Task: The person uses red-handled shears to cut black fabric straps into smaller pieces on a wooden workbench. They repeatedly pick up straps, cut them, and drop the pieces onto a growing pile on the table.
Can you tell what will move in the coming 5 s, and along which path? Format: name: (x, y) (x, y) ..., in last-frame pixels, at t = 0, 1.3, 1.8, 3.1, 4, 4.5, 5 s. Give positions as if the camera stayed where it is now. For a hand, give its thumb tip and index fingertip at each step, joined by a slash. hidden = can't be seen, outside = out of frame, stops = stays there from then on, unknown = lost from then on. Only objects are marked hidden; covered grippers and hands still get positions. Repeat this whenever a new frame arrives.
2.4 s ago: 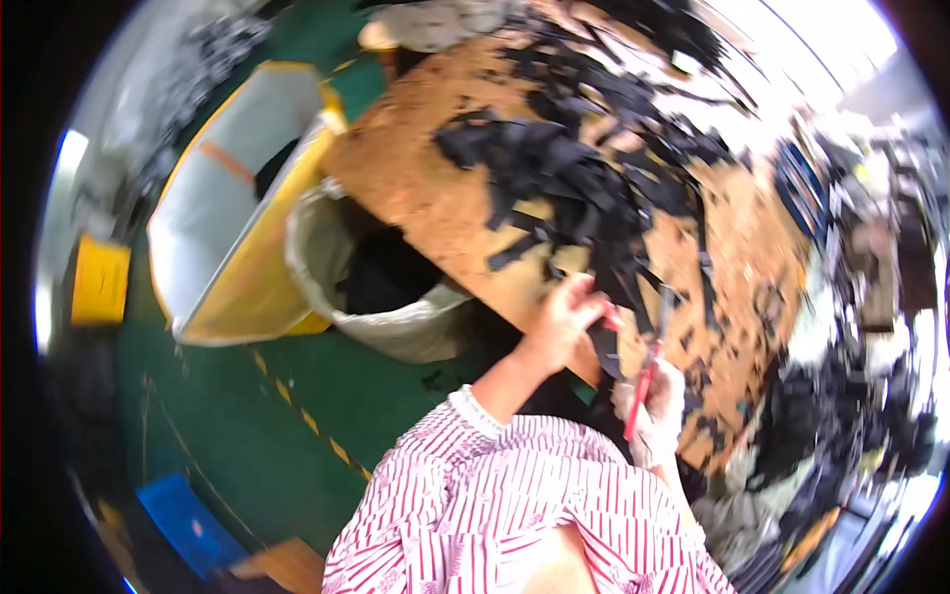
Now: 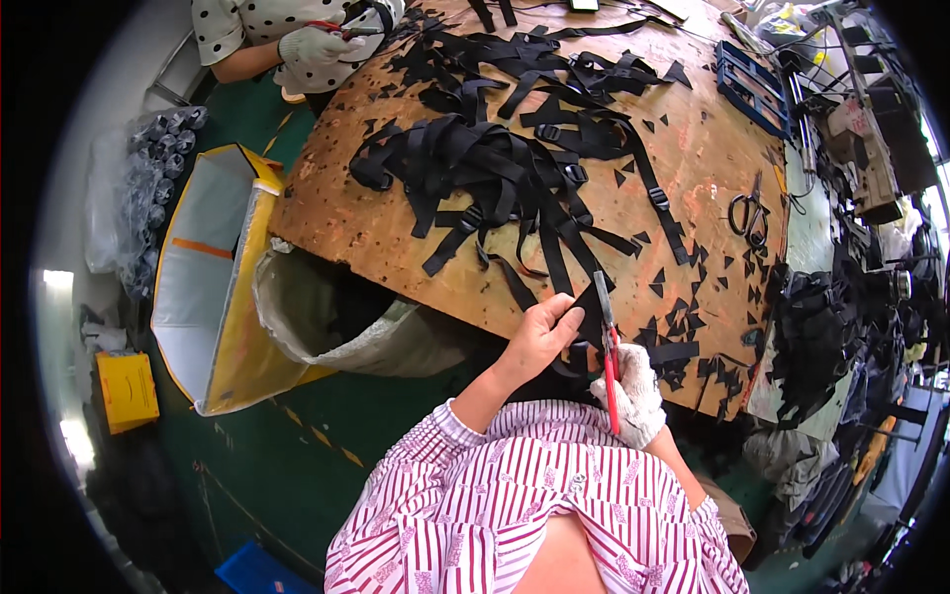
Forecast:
red-handled shears: (609, 336) (631, 320) (623, 321) (703, 294) (692, 290) (701, 305) (625, 325)
bunch of black fabric straps: (585, 315) (448, 152) (449, 142) (593, 296) (621, 310) (631, 264) (591, 263)
left hand: (583, 313)/(583, 324) (464, 157)/(433, 148) (462, 149)/(438, 144) (590, 311)/(612, 310) (626, 323)/(630, 316) (622, 260)/(631, 272) (588, 259)/(589, 273)
right hand: (596, 386)/(613, 351) (619, 358)/(625, 347) (611, 365)/(620, 352) (654, 339)/(691, 307) (636, 319)/(667, 299) (653, 338)/(683, 317) (608, 387)/(632, 343)

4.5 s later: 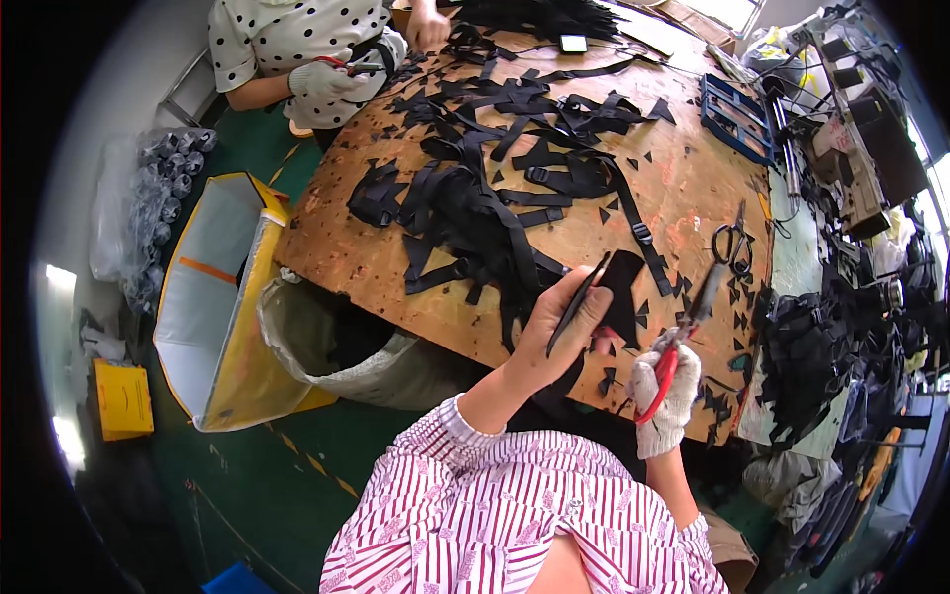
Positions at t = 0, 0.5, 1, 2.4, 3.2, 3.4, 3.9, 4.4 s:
red-handled shears: (683, 333) (610, 355) (608, 354) (603, 361) (629, 358) (630, 356) (630, 355) (636, 325)
bunch of black fabric straps: (609, 294) (575, 295) (582, 317) (578, 332) (566, 319) (490, 273) (418, 274) (479, 274)
left hand: (599, 289)/(610, 301) (572, 291)/(573, 305) (581, 312)/(586, 319) (582, 328)/(575, 344) (568, 323)/(575, 311) (507, 274)/(529, 277) (432, 253)/(438, 248) (499, 276)/(505, 259)
right hand: (636, 366)/(666, 345) (594, 414)/(618, 372) (586, 414)/(617, 368) (591, 414)/(605, 385) (612, 394)/(622, 375) (611, 393)/(623, 374) (616, 386)/(620, 378) (603, 365)/(627, 339)

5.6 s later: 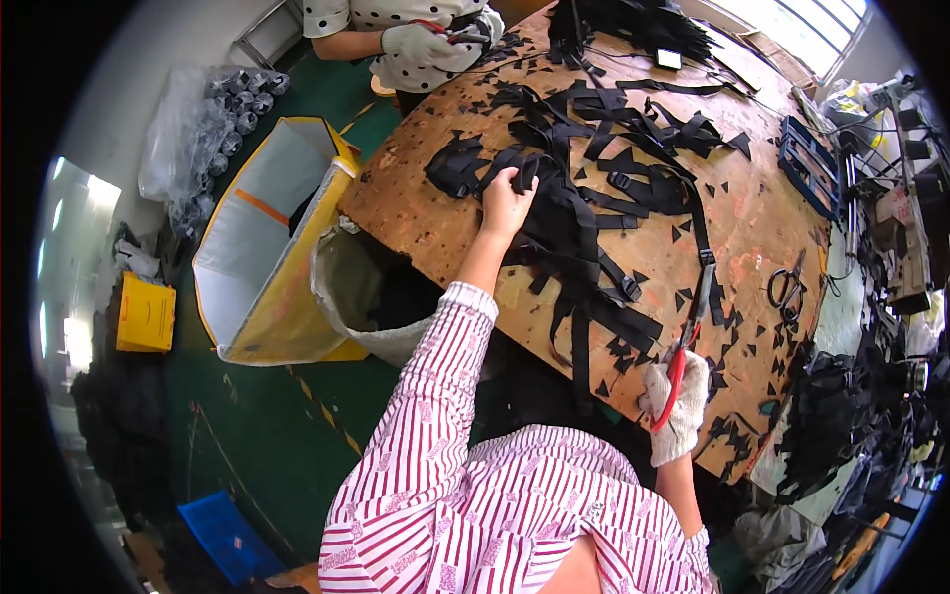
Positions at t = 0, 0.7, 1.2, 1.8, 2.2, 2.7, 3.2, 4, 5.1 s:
red-handled shears: (684, 342) (691, 346) (683, 354) (694, 365) (713, 344) (725, 311) (690, 348) (668, 352) (667, 354)
bunch of black fabric straps: (520, 175) (515, 169) (508, 161) (653, 101) (648, 226) (648, 291) (644, 292) (644, 303) (649, 312)
left hand: (536, 176)/(515, 168) (532, 181)/(522, 172) (530, 174)/(520, 156) (654, 114)/(652, 90) (656, 241)/(659, 213) (654, 316)/(659, 297) (643, 289)/(638, 295) (654, 298)/(655, 276) (657, 322)/(666, 294)
right hand: (653, 368)/(675, 357) (655, 372)/(675, 363) (653, 382)/(673, 373) (659, 389)/(679, 383) (674, 366)/(693, 359) (680, 331)/(702, 324) (655, 390)/(687, 371) (638, 398)/(685, 362) (632, 398)/(667, 371)

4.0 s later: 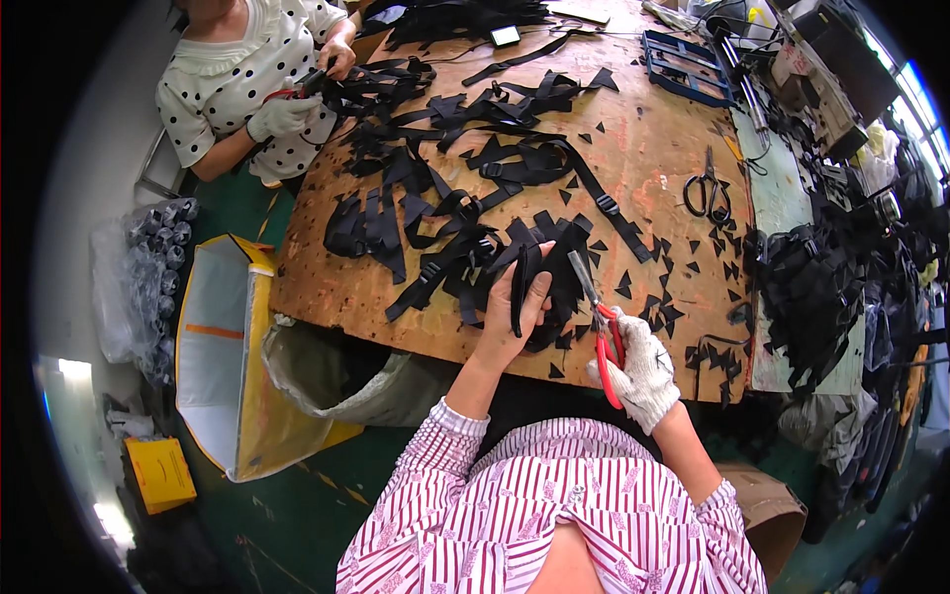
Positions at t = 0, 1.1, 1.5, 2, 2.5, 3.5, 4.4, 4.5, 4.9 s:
red-handled shears: (598, 312) (600, 314) (601, 311) (602, 314) (601, 316) (630, 221) (639, 216) (634, 220) (629, 225)
bunch of black fabric straps: (546, 279) (556, 284) (559, 288) (560, 291) (556, 285) (575, 295) (573, 306) (568, 305) (567, 301)
left hand: (550, 271)/(548, 248) (567, 290)/(566, 260) (566, 296)/(568, 266) (567, 296)/(568, 267) (561, 292)/(564, 265) (581, 334)/(586, 318) (570, 312)/(581, 287) (554, 289)/(578, 292) (568, 285)/(587, 293)
right hand: (589, 368)/(620, 313) (584, 370)/(609, 329) (585, 363)/(605, 330) (588, 359)/(603, 333) (592, 360)/(600, 340) (605, 268)/(619, 246) (619, 278)/(623, 240) (613, 281)/(619, 239) (605, 281)/(615, 242)

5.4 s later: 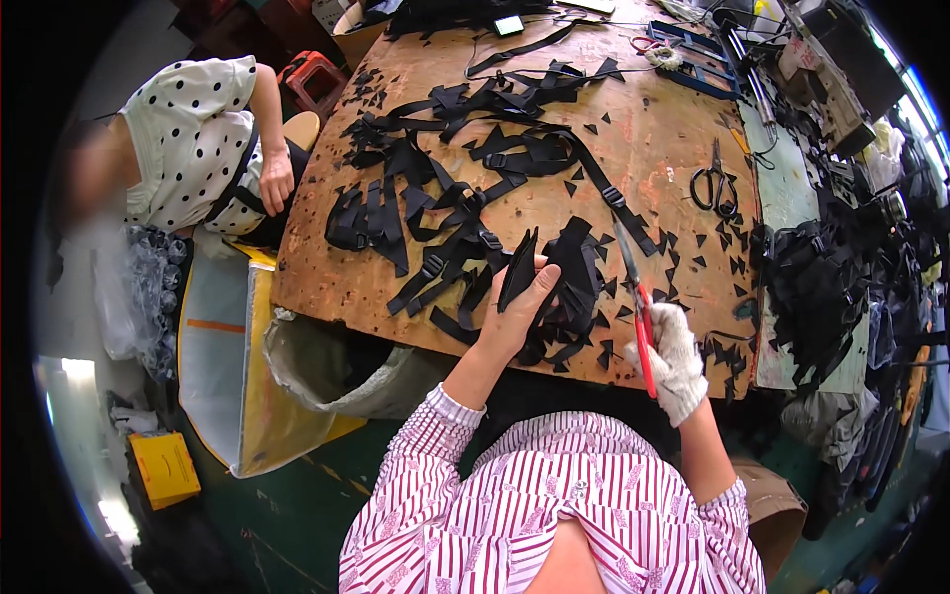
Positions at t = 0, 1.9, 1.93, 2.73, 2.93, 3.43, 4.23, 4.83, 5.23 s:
red-handled shears: (637, 294) (612, 312) (615, 310) (630, 318) (622, 317) (614, 319) (610, 311) (613, 312) (642, 297)
bunch of black fabric straps: (558, 279) (567, 298) (567, 298) (546, 285) (541, 283) (554, 286) (561, 298) (566, 307) (564, 307)
left hand: (555, 267)/(555, 267) (578, 315)/(567, 315) (577, 313)/(567, 312) (531, 282)/(541, 269) (528, 280)/(535, 272) (540, 287)/(543, 275) (558, 305)/(558, 294) (566, 319)/(568, 311) (556, 315)/(560, 306)
right hand: (623, 351)/(646, 316) (607, 363)/(627, 331) (607, 360)/(626, 331) (620, 357)/(635, 335) (610, 363)/(627, 336) (605, 368)/(625, 333) (603, 363)/(623, 330) (606, 363)/(626, 333) (620, 338)/(637, 320)

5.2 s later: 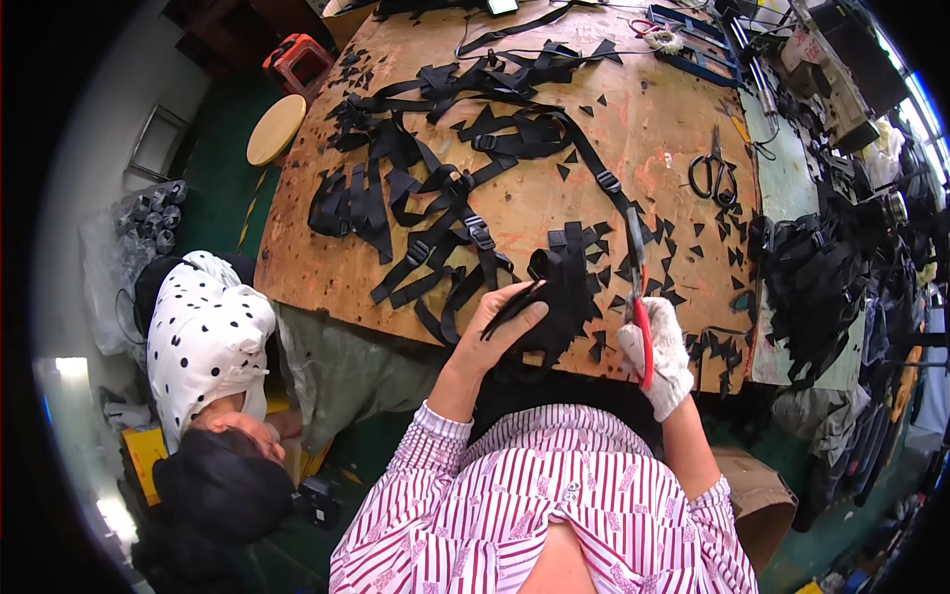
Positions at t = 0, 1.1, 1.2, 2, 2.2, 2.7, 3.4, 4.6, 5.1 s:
red-handled shears: (637, 288) (632, 253) (641, 248) (649, 253) (647, 281) (609, 326) (604, 327) (603, 321) (636, 302)
left hand: (546, 306)/(550, 296) (549, 329)/(549, 293) (554, 330)/(556, 296) (571, 321)/(558, 286) (550, 303)/(546, 279) (544, 289)/(541, 271) (555, 303)/(560, 296) (563, 305)/(561, 297) (555, 314)/(555, 310)
right hand: (613, 331)/(631, 312) (597, 298)/(618, 275) (603, 293)/(627, 270) (611, 297)/(641, 273) (617, 330)/(643, 303) (594, 389)/(623, 337) (589, 385)/(614, 339) (587, 373)/(608, 340) (615, 348)/(629, 325)

